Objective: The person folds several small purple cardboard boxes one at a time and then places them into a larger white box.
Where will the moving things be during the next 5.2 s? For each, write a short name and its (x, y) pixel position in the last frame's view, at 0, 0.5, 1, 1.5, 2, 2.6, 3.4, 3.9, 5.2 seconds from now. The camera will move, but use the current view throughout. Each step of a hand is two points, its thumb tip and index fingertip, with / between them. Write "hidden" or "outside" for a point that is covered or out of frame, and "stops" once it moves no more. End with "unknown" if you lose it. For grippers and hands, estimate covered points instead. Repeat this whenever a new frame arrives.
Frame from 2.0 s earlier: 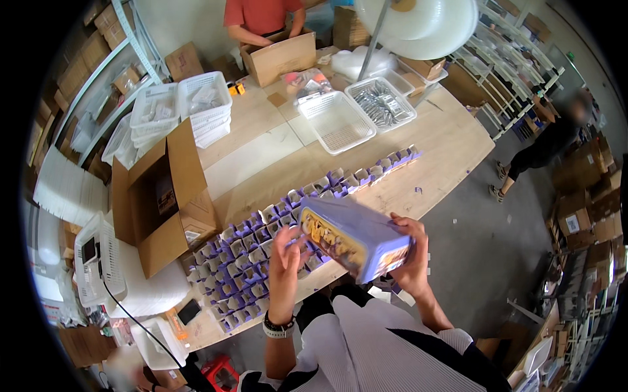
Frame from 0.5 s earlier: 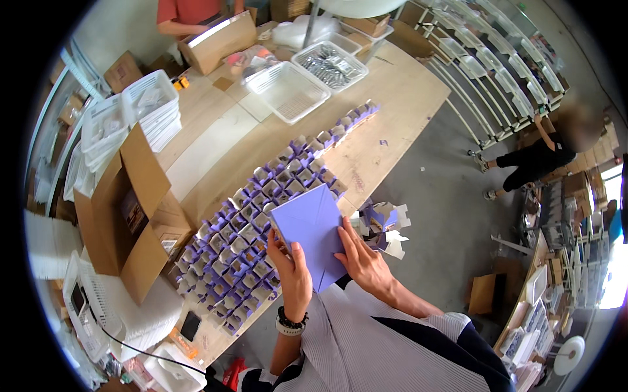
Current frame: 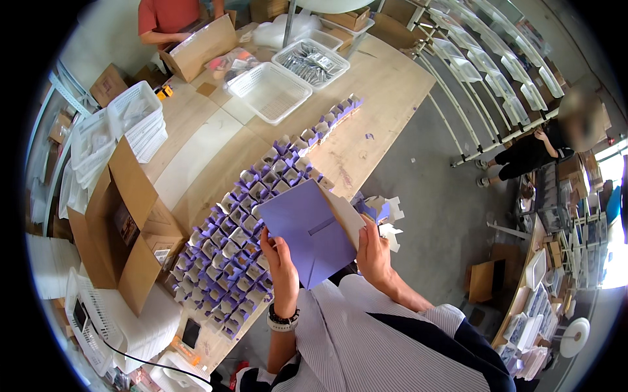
large purple display carton: (308, 231) (294, 233) (294, 245) (291, 252) (283, 254) (289, 261) (281, 238) (291, 237) (274, 259)
small purple box: hidden hidden hidden hidden hidden hidden (257, 222) (268, 218) (248, 246)
small purple box: hidden hidden hidden hidden hidden hidden hidden (279, 242) (264, 271)
small purple box: hidden hidden hidden hidden hidden hidden hidden (291, 267) (280, 294)
small purple box: hidden hidden hidden hidden hidden hidden hidden (303, 230) (279, 260)
small purple box: hidden hidden hidden hidden hidden hidden (278, 211) (291, 206) (270, 230)
left hand: (279, 237)/(268, 226) (263, 249)/(251, 235) (282, 253)/(244, 233) (285, 253)/(243, 233) (277, 259)/(242, 240) (248, 262)/(249, 246) (282, 250)/(255, 240) (251, 257)/(259, 250) (244, 272)/(267, 252)
right hand: (357, 233)/(359, 215) (342, 229)/(339, 221) (315, 245)/(319, 246) (322, 239)/(322, 243) (310, 246)/(310, 244) (310, 241)/(311, 239) (312, 235)/(311, 235) (337, 216)/(345, 243) (306, 281)/(287, 257)

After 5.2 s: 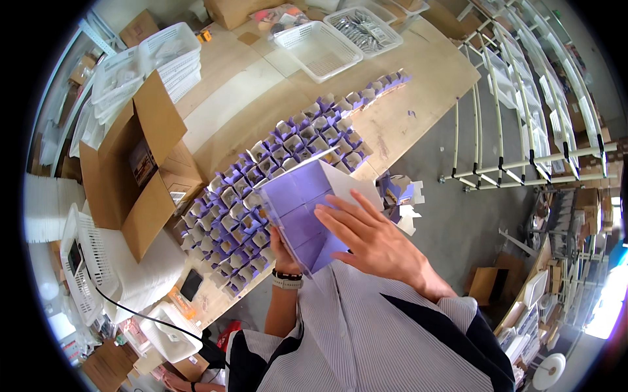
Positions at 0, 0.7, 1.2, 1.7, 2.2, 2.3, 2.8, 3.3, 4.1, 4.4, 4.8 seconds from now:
large purple display carton: (308, 214) (290, 212) (325, 230) (340, 244) (333, 232) (336, 229) (363, 184) (347, 196) (346, 184) (325, 193) (328, 190)
small purple box: (283, 196) (254, 192) hidden hidden hidden hidden (360, 143) (360, 140) (361, 136) (386, 108) (386, 140)
small purple box: (295, 225) (273, 220) hidden hidden hidden hidden (342, 195) (342, 193) (342, 191) (311, 200) (317, 198)
small purple box: (308, 253) (297, 249) (318, 259) (337, 269) (346, 242) (347, 237) (356, 211) (357, 207) (360, 200) (333, 214) (341, 208)
small purple box: (314, 216) (299, 202) hidden hidden hidden hidden hidden hidden hidden (333, 186) (338, 183)
small purple box: (310, 181) (280, 174) (338, 194) hidden hidden hidden hidden hidden hidden (319, 165) (323, 162)
small purple box: hidden (317, 228) (328, 238) (338, 246) (348, 254) (346, 250) (372, 215) (371, 210) (368, 202) (348, 208) (353, 203)
left hand: (267, 225)/(295, 207) (248, 230)/(271, 209) (291, 237)/(309, 224) (296, 233)/(317, 221) (294, 229)/(312, 223) (297, 223)/(315, 218) (321, 188)/(338, 182) (322, 190)/(333, 188) (313, 187)/(325, 179) (293, 199)/(310, 188) (294, 200)/(309, 186)
right hand: (347, 241)/(337, 210) (352, 262)/(350, 250) (367, 240)/(368, 214) (342, 233)/(336, 196) (344, 210)/(337, 184) (346, 205)/(339, 177) (377, 153)/(375, 136) (371, 162)/(363, 139) (378, 150)/(369, 122) (395, 122)/(399, 102) (385, 141)/(389, 135)

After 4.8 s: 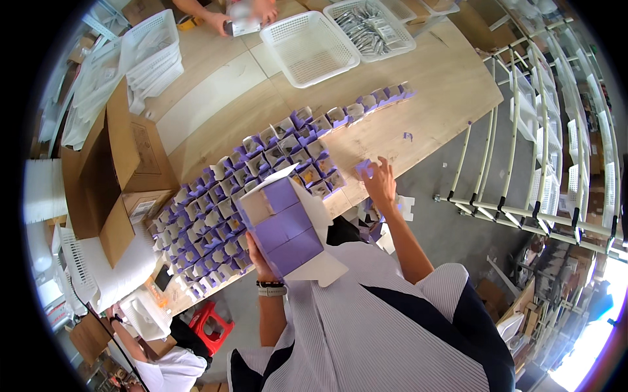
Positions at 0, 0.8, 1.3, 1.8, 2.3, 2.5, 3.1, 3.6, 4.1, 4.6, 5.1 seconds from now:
large purple display carton: (282, 227) (296, 233) (276, 221) (286, 220) (289, 222) (278, 221) (284, 220) (286, 223) (278, 210) (276, 211) (289, 220)
small purple box: (270, 234) (343, 202) (387, 182) (369, 182) stops
small purple box: (285, 259) (281, 254) (279, 251) (294, 248) (304, 224) (309, 210) (374, 156) stops
small purple box: (294, 220) (288, 218) (283, 217) (297, 213) (304, 208) (302, 210) (295, 215) (307, 216) (378, 165) (382, 168) (384, 168)
small purple box: (281, 195) (307, 196) (269, 195) (281, 190) (295, 190) (270, 193) (279, 192) (288, 189) (270, 184) (270, 185) (340, 160)
small purple box: (307, 245) (301, 241) (297, 239) (311, 235) (303, 239) (300, 240) (308, 238) (305, 242) (301, 224) (299, 228) (316, 232)
left hand: (244, 236)/(263, 221) (264, 233)/(280, 223) (242, 235)/(259, 217) (249, 232)/(266, 216) (254, 229)/(275, 216) (244, 234)/(262, 217) (248, 235)/(264, 217) (252, 232)/(269, 216) (244, 227)/(260, 208) (242, 228)/(256, 210) (258, 225)/(275, 209)
right hand: (361, 172)/(369, 165) (304, 245)/(297, 230) (378, 189)/(394, 172) (357, 187)/(358, 174) (303, 253)/(290, 232) (333, 224)/(334, 190) (371, 161)/(371, 155) (302, 227)/(308, 196) (372, 169)/(393, 153) (384, 162)/(388, 162) (308, 198)/(298, 178)

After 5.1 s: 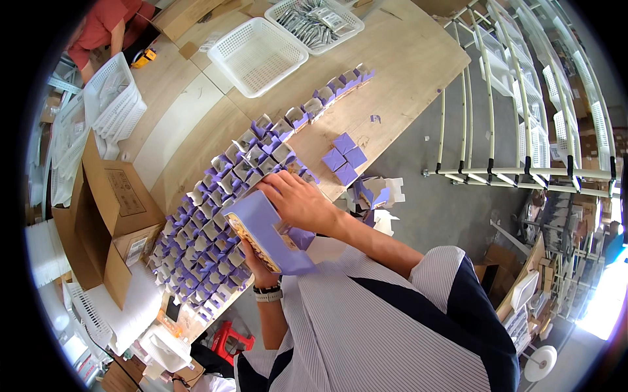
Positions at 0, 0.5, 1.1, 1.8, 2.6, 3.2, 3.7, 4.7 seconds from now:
large purple display carton: (272, 229) (261, 221) (255, 224) (262, 220) (325, 212) (409, 225) (365, 204) (365, 204)
small purple box: (345, 173) (345, 173) (345, 173) (345, 173) (345, 173) (345, 173) (345, 173) (301, 215)
small purple box: (307, 160) (367, 127) (356, 133) stops
small purple box: (299, 236) (287, 234) (282, 235) (367, 142) (377, 146) stops
left hand: (240, 241)/(253, 222) (231, 242)/(244, 223) (225, 244)/(238, 224) (229, 240)/(243, 221) (272, 218)/(291, 207) (311, 219)/(321, 211) (286, 229)/(297, 222) (299, 226)/(285, 201)
right hand: (277, 206)/(262, 189) (357, 128)/(374, 118) (306, 219)/(292, 211) (361, 154)/(378, 135) (352, 210)/(346, 198) (416, 238)/(419, 234) (391, 201)/(391, 198) (310, 240)/(311, 204)

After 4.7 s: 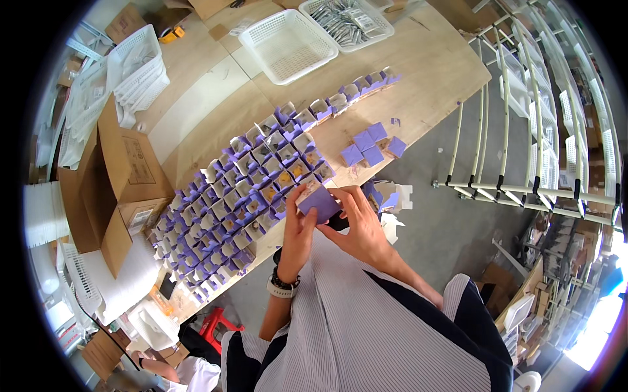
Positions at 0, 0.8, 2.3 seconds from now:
small purple box: (317, 201) (304, 205) (314, 208)
left hand: (315, 211)/(304, 185) (300, 215)/(285, 186) (311, 218)/(301, 195)
right hand: (325, 226)/(331, 189) (323, 225)/(310, 203) (335, 223)/(327, 199)

